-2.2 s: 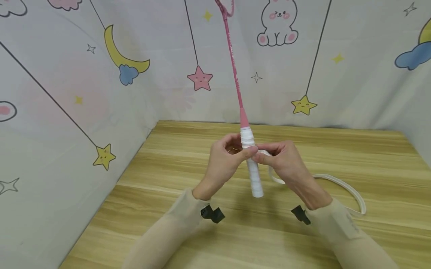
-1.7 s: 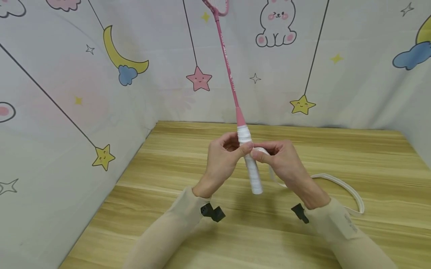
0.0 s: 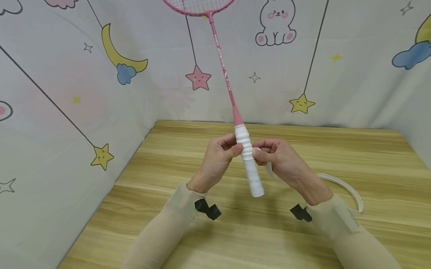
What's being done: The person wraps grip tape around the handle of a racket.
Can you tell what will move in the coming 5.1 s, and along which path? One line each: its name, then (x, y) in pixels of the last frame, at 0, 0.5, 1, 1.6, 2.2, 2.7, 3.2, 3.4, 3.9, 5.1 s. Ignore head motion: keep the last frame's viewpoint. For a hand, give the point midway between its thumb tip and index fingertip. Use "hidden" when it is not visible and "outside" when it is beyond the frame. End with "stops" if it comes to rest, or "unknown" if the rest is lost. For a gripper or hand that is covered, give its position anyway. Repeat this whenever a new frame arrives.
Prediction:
pink badminton racket: (234, 103) (233, 102) (236, 102) (243, 100) (241, 100) (237, 98) (237, 97) (236, 98) (233, 100) (238, 99)
white grip tape: (322, 176) (325, 180) (326, 183) (318, 178) (316, 177) (315, 177) (313, 175) (313, 175) (316, 177) (323, 185)

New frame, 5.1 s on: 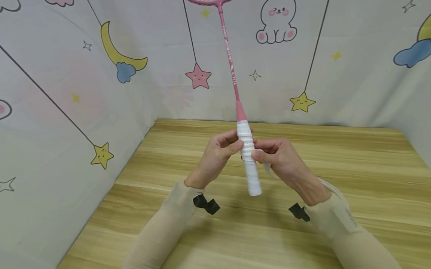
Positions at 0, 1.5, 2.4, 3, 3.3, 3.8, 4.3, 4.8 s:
white grip tape: (324, 183) (318, 181) (273, 170) (270, 172) (271, 171) (270, 167) (274, 168) (275, 169)

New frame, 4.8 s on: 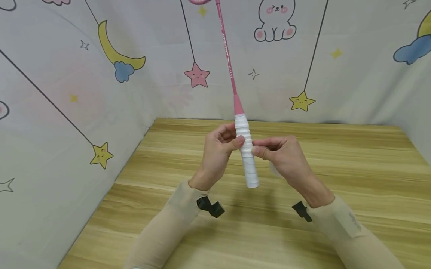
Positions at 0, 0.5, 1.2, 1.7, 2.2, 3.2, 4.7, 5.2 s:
white grip tape: (273, 168) (273, 169) (279, 185) (279, 183) (283, 186) (282, 186) (274, 194) (276, 193)
left hand: (239, 132) (241, 130) (244, 131) (247, 136) (244, 137) (241, 132) (246, 137) (243, 136)

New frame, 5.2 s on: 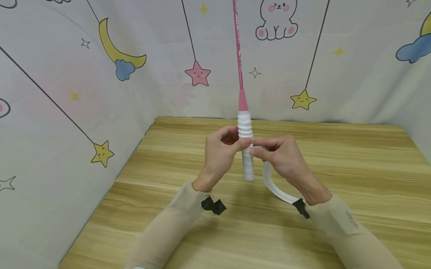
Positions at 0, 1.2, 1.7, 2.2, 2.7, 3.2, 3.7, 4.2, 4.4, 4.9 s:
pink badminton racket: (241, 87) (236, 84) (237, 84) (245, 84) (244, 85) (241, 85) (236, 85) (231, 85) (231, 85) (239, 84)

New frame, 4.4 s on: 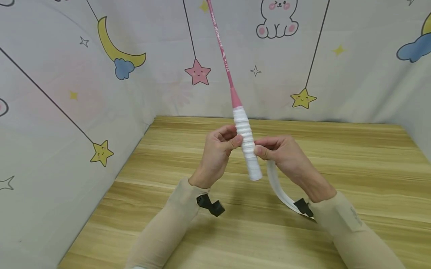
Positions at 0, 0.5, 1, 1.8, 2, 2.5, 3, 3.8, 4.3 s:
pink badminton racket: (231, 84) (240, 83) (242, 82) (239, 82) (238, 82) (233, 82) stops
white grip tape: (282, 197) (279, 198) (280, 199) (287, 201) (285, 201) (282, 199) (277, 199) (280, 201) (275, 203)
left hand: (239, 133) (242, 131) (246, 136) (243, 134) (242, 134) (241, 135) (245, 138) (244, 142) (245, 143)

